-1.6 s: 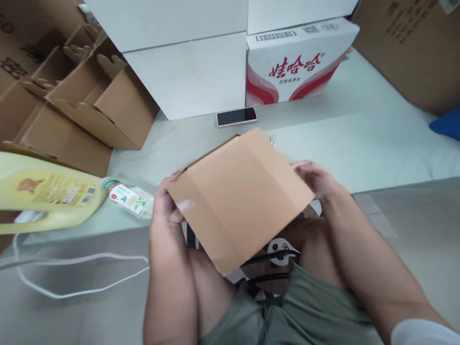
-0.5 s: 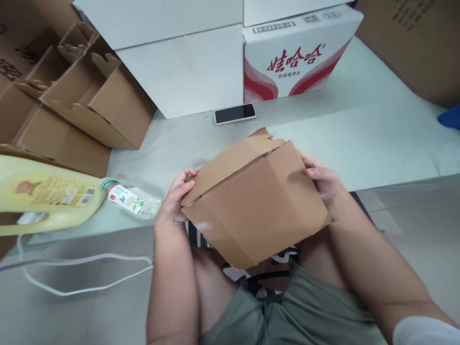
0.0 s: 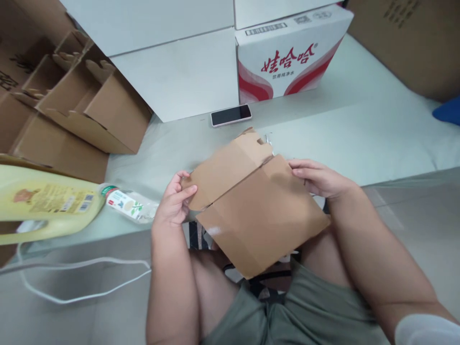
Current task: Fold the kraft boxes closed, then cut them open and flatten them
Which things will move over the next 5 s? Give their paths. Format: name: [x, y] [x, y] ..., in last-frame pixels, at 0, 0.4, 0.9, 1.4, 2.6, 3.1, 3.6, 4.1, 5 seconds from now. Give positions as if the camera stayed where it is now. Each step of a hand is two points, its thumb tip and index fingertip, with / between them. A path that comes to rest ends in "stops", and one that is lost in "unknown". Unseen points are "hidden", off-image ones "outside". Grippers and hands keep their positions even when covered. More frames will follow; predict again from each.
kraft cardboard box: [255, 203] [242, 199] [229, 181] [222, 164] [435, 149] [384, 20] hidden hidden hidden
kraft cardboard box: [101, 105] [101, 105] [101, 105] [101, 105] [101, 105] [101, 105] [101, 105] [101, 105] [190, 135]
left hand: [200, 189]/[186, 177] [204, 189]/[190, 171] [177, 174]/[174, 170] [172, 169]/[177, 167] [208, 167]/[223, 169] [211, 162]/[225, 165] [167, 179]/[184, 186] [133, 180]/[146, 202] [86, 187]/[138, 166]
right hand: [288, 174]/[276, 169] [270, 168]/[275, 168] [299, 146]/[303, 144] [256, 171]/[253, 171] [411, 198]/[412, 203] [351, 131]/[351, 126] [268, 174]/[269, 168] [132, 156]/[109, 128] [220, 142]/[200, 127]

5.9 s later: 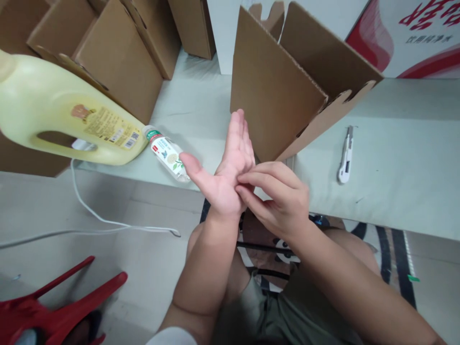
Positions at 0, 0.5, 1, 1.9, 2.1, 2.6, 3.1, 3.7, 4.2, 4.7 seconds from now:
kraft cardboard box: [295, 84] [295, 84] [295, 84] [295, 84] [295, 84] [295, 84] [295, 84] [295, 84] [352, 72] [361, 128]
left hand: [183, 133]/[249, 112] [185, 146]/[257, 117] [179, 137]/[235, 112] [195, 126]/[243, 112] [187, 129]/[244, 115] [174, 133]/[235, 120] [175, 133]/[238, 120] [179, 131]/[241, 118] [191, 139]/[228, 120] unknown
right hand: [241, 185]/[230, 190] [244, 186]/[244, 196] [292, 166]/[280, 184] [328, 174]/[311, 184] [329, 175]/[326, 205] [298, 219]/[287, 223] [329, 185]/[302, 182] [340, 150]/[338, 145] [370, 129]/[350, 123] [379, 185]/[408, 149]

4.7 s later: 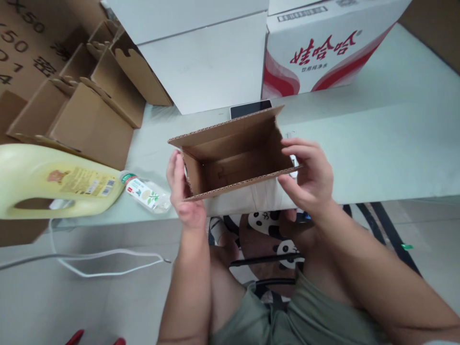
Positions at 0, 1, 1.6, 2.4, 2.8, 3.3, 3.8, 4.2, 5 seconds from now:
kraft cardboard box: [231, 155] [235, 151] [235, 158] [219, 132] [241, 139] [227, 156] [235, 161] [236, 162] [240, 162]
white utility knife: [293, 161] [293, 161] [293, 161] [293, 161] [293, 161] [293, 161] [291, 154] [281, 133] [271, 159]
right hand: [278, 181]/[283, 155] [283, 155]/[279, 166] [274, 153]/[271, 129] [266, 177]/[256, 142] [255, 195]/[243, 166] [242, 201]/[230, 187] [292, 167]/[299, 149] [293, 150]/[289, 140] [288, 164]/[275, 161]

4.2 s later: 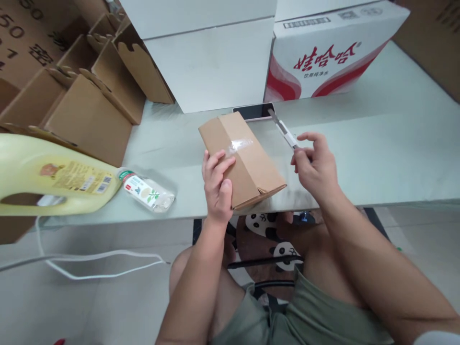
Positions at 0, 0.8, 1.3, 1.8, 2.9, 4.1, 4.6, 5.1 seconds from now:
kraft cardboard box: [242, 161] [248, 161] [246, 163] [245, 164] [236, 149] [246, 145] [260, 182] [267, 177]
white utility knife: [286, 134] [280, 158] [280, 162] [293, 166] [291, 150] stops
left hand: [226, 179]/[237, 160] [233, 181]/[243, 161] [229, 181]/[241, 162] [224, 182]/[236, 162] [184, 171]/[205, 158] [210, 174]/[201, 169] [222, 192]/[210, 179] [226, 176]/[222, 175]
right hand: [297, 151]/[293, 142] [296, 163]/[283, 160] [296, 165]/[283, 164] [307, 165]/[299, 167] [274, 170]/[264, 159] [296, 154]/[286, 152] [351, 159]/[329, 162] [366, 140]/[346, 149]

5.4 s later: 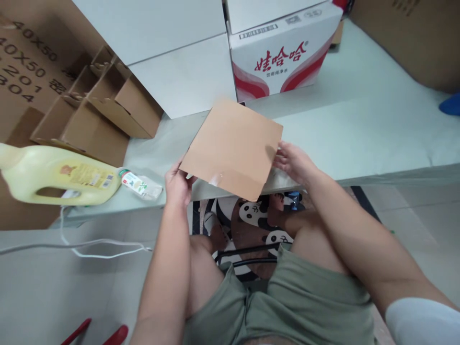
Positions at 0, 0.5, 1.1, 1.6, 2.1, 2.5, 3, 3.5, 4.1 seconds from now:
kraft cardboard box: [232, 150] [243, 151] [251, 165] [246, 173] [275, 126] [422, 69] [340, 43] stops
white utility knife: [241, 142] [241, 142] [241, 142] [241, 142] [241, 142] [241, 142] [241, 142] [229, 147] [122, 113]
left hand: [192, 165]/[189, 160] [195, 163]/[195, 159] [202, 171]/[198, 155] [202, 173]/[183, 163] [182, 156]/[181, 156] [197, 153]/[197, 156] [191, 155]/[192, 160] [165, 158]/[173, 163] [142, 159]/[153, 163]
right hand: [277, 139]/[275, 144] [278, 144]/[280, 145] [275, 151]/[270, 137] [267, 157]/[267, 157] [298, 145]/[300, 146] [400, 121]/[423, 122] [290, 155]/[289, 150] [238, 150]/[243, 148] [153, 125]/[156, 118]

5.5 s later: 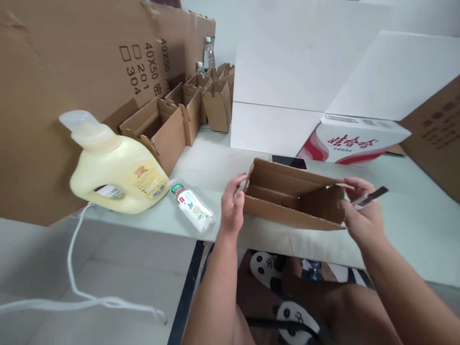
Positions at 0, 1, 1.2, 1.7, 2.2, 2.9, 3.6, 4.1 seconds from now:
kraft cardboard box: [295, 196] [282, 197] [280, 197] [280, 182] [300, 197] [285, 204] stops
white utility knife: [368, 199] [377, 217] [387, 215] [414, 226] [404, 238] [368, 207] [375, 226] [378, 238]
left hand: [240, 188]/[244, 176] [280, 192]/[274, 173] [272, 188]/[275, 182] [274, 188]/[270, 195] [288, 202]/[277, 191] [305, 210]/[306, 197] [311, 213]/[308, 198] [307, 213]/[305, 200]
right hand: [335, 195]/[338, 183] [345, 206]/[337, 195] [356, 203]/[344, 193] [370, 218]/[350, 192] [361, 236]/[343, 235] [363, 216]/[343, 207] [340, 216]/[332, 211] [343, 232]/[341, 234]

